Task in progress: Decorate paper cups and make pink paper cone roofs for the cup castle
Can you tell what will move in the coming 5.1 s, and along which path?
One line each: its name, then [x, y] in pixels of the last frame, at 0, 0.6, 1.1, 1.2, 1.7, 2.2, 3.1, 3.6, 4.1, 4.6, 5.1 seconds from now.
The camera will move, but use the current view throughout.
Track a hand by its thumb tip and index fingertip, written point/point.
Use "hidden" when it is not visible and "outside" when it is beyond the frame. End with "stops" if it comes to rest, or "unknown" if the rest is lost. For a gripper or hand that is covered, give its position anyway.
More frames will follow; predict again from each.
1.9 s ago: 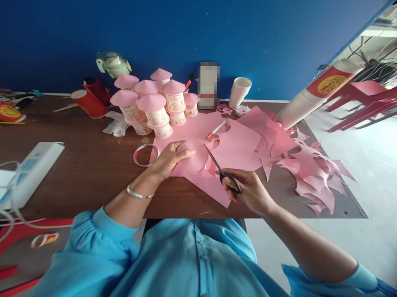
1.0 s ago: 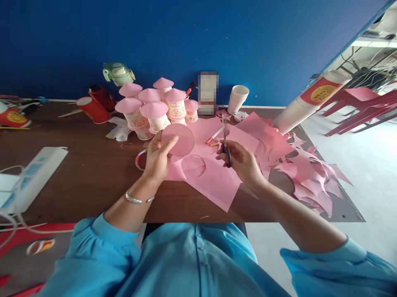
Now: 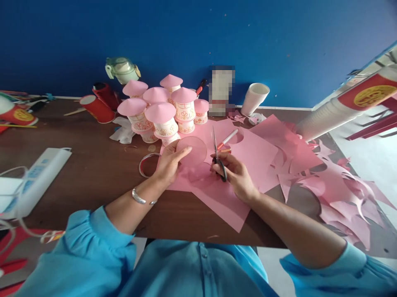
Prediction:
pink paper circle: [192, 152] [195, 158] [197, 161] [197, 161] [197, 160] [196, 160] [195, 161] [193, 161] [193, 161] [197, 154] [205, 163]
black-handled scissors: [217, 157] [220, 164] [219, 166] [219, 166] [219, 166] [219, 166] [220, 167] [221, 168] [221, 168] [230, 156] [224, 158]
left hand: [196, 147]/[194, 147] [198, 153]/[199, 152] [201, 156]/[194, 156] [201, 156]/[194, 156] [201, 156]/[194, 156] [201, 157]/[193, 157] [200, 158]/[196, 155] [199, 158]/[193, 157] [198, 158]/[195, 156] [199, 152]/[193, 154] [206, 159]/[203, 158]
right hand: [211, 165]/[212, 159] [217, 171]/[211, 167] [219, 174]/[213, 173] [219, 174]/[213, 173] [218, 174]/[211, 168] [219, 173]/[211, 168] [221, 175]/[214, 172] [221, 175]/[214, 174] [222, 174]/[215, 173] [227, 164]/[221, 157] [217, 168]/[220, 154]

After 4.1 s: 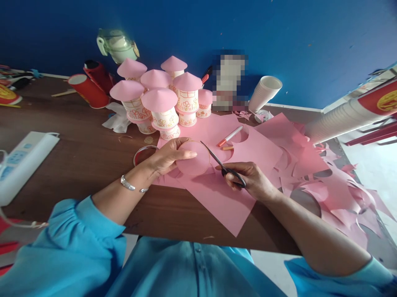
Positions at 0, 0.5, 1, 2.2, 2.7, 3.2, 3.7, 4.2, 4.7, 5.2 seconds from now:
pink paper circle: [193, 158] [197, 150] [205, 160] [204, 152] [210, 161] [208, 177] [209, 163] [201, 158] [192, 148] [194, 151]
black-handled scissors: [223, 167] [233, 155] [227, 157] [233, 155] [235, 155] [230, 157] [231, 157] [235, 154] [222, 169] [219, 166]
left hand: [199, 155]/[195, 152] [200, 148]/[193, 150] [208, 157]/[203, 155] [206, 152]/[204, 147] [211, 168]/[214, 158] [216, 171]/[208, 170] [213, 171]/[212, 163] [209, 160]/[209, 153] [199, 144]/[196, 140] [201, 147]/[197, 144]
right hand: [224, 174]/[215, 172] [230, 163]/[223, 154] [218, 167]/[222, 152] [223, 167]/[225, 153] [226, 167]/[229, 152] [219, 170]/[223, 154] [220, 174]/[223, 155] [226, 161]/[224, 153] [211, 181]/[215, 166] [213, 181]/[211, 167]

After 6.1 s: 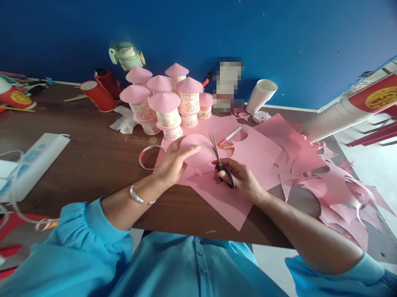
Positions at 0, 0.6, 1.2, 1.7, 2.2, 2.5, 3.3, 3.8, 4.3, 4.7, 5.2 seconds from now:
pink paper circle: [197, 150] [197, 150] [197, 150] [197, 150] [196, 150] [196, 150] [208, 167] [220, 155] [224, 151] [210, 153] [206, 161]
black-handled scissors: [220, 163] [220, 163] [221, 164] [221, 164] [222, 164] [222, 164] [230, 156] [243, 148] [247, 146] [234, 155] [230, 156]
left hand: [202, 145]/[202, 142] [204, 147]/[203, 141] [205, 147]/[202, 143] [205, 148]/[201, 143] [204, 146]/[200, 143] [203, 146]/[200, 143] [217, 166]/[215, 162] [199, 140]/[200, 149] [213, 159]/[212, 153] [209, 156]/[202, 155] [209, 156]/[203, 157]
right hand: [217, 170]/[212, 165] [218, 171]/[213, 166] [219, 171]/[213, 168] [221, 170]/[214, 170] [222, 170]/[214, 171] [223, 170]/[216, 170] [218, 168]/[223, 155] [231, 158]/[235, 151] [235, 155]/[238, 147] [223, 164]/[227, 152] [221, 167]/[223, 156]

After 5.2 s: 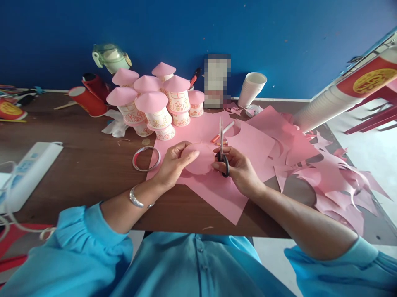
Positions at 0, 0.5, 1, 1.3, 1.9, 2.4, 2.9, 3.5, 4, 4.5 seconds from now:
pink paper circle: [198, 158] [187, 150] [189, 151] [189, 151] [190, 152] [190, 152] [188, 151] [186, 148] [185, 147] [194, 162]
black-handled scissors: [221, 152] [216, 159] [214, 161] [213, 161] [214, 160] [214, 160] [214, 162] [220, 155] [224, 148] [225, 145]
left hand: [201, 153]/[196, 155] [189, 141]/[185, 148] [190, 142]/[183, 149] [190, 143]/[184, 149] [191, 143]/[184, 150] [192, 143]/[186, 148] [190, 142]/[185, 148] [188, 141]/[182, 147] [187, 142]/[183, 143] [200, 154]/[195, 145]
right hand: [213, 163]/[215, 152] [210, 172]/[211, 162] [208, 174]/[209, 165] [208, 173]/[209, 165] [208, 171]/[208, 165] [210, 169]/[209, 167] [211, 170]/[210, 169] [214, 164]/[218, 156] [228, 155]/[226, 149] [232, 152]/[227, 145]

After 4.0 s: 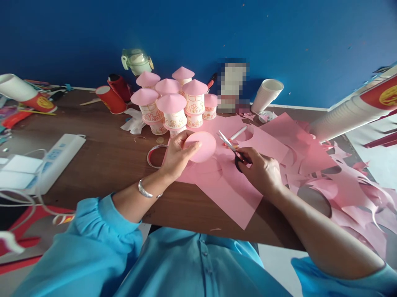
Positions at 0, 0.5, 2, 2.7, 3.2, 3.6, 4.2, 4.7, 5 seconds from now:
pink paper circle: [200, 147] [207, 162] [205, 155] [213, 175] stops
black-handled scissors: [235, 151] [237, 149] [243, 161] [266, 151] [273, 156] hidden hidden hidden [281, 162]
white marker with red cap: [234, 136] [234, 136] [234, 136] [234, 136] [234, 136] [235, 138] [226, 125] [227, 143] [228, 140]
white marker with gold cap: [234, 147] [234, 147] [234, 147] [234, 147] [234, 147] [237, 141] [240, 134] [243, 128] [237, 127]
left hand: [202, 143]/[197, 143] [212, 155]/[208, 146] [206, 145]/[200, 139] [218, 161]/[217, 157] [218, 163]/[217, 160] [213, 161]/[216, 157] [212, 161]/[216, 157] [213, 161]/[216, 157] [213, 156]/[215, 153]
right hand: [239, 159]/[237, 152] [243, 156]/[238, 149] [254, 164]/[245, 160] [288, 159]/[271, 152] [282, 161]/[270, 155] [247, 143]/[239, 138] [221, 132]/[216, 137] [238, 141]/[226, 143] [234, 143]/[224, 140]

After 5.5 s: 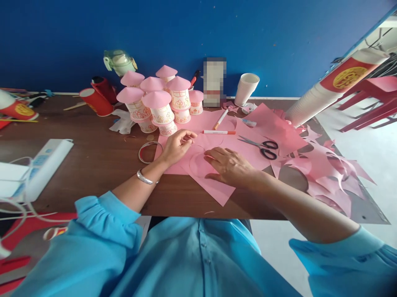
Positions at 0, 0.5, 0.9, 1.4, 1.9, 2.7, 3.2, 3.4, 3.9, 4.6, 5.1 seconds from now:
pink paper circle: [202, 165] [205, 160] [214, 151] [202, 144] [200, 146] [200, 142] [203, 141] [204, 141] [200, 138] [191, 132] [190, 133]
black-handled scissors: [259, 146] [259, 146] [259, 146] [258, 144] [262, 143] [232, 130] [221, 137] [223, 137] [224, 135] [217, 150] [216, 151]
left hand: [192, 141]/[195, 138] [194, 139]/[194, 137] [210, 151]/[206, 148] [201, 145]/[195, 147] [201, 144]/[193, 148] [201, 141]/[193, 147] [205, 147]/[200, 149] [205, 147]/[198, 150] [201, 141]/[196, 145] [194, 136]/[189, 140] [192, 136]/[191, 138]
right hand: [205, 174]/[204, 160] [213, 162]/[209, 167] [215, 150]/[214, 148] [266, 152]/[259, 150] [274, 148]/[266, 142] [223, 138]/[233, 130] [211, 148]/[218, 139] [212, 148]/[219, 140] [217, 142]/[220, 139] [215, 161]/[214, 153] [215, 162]/[213, 155]

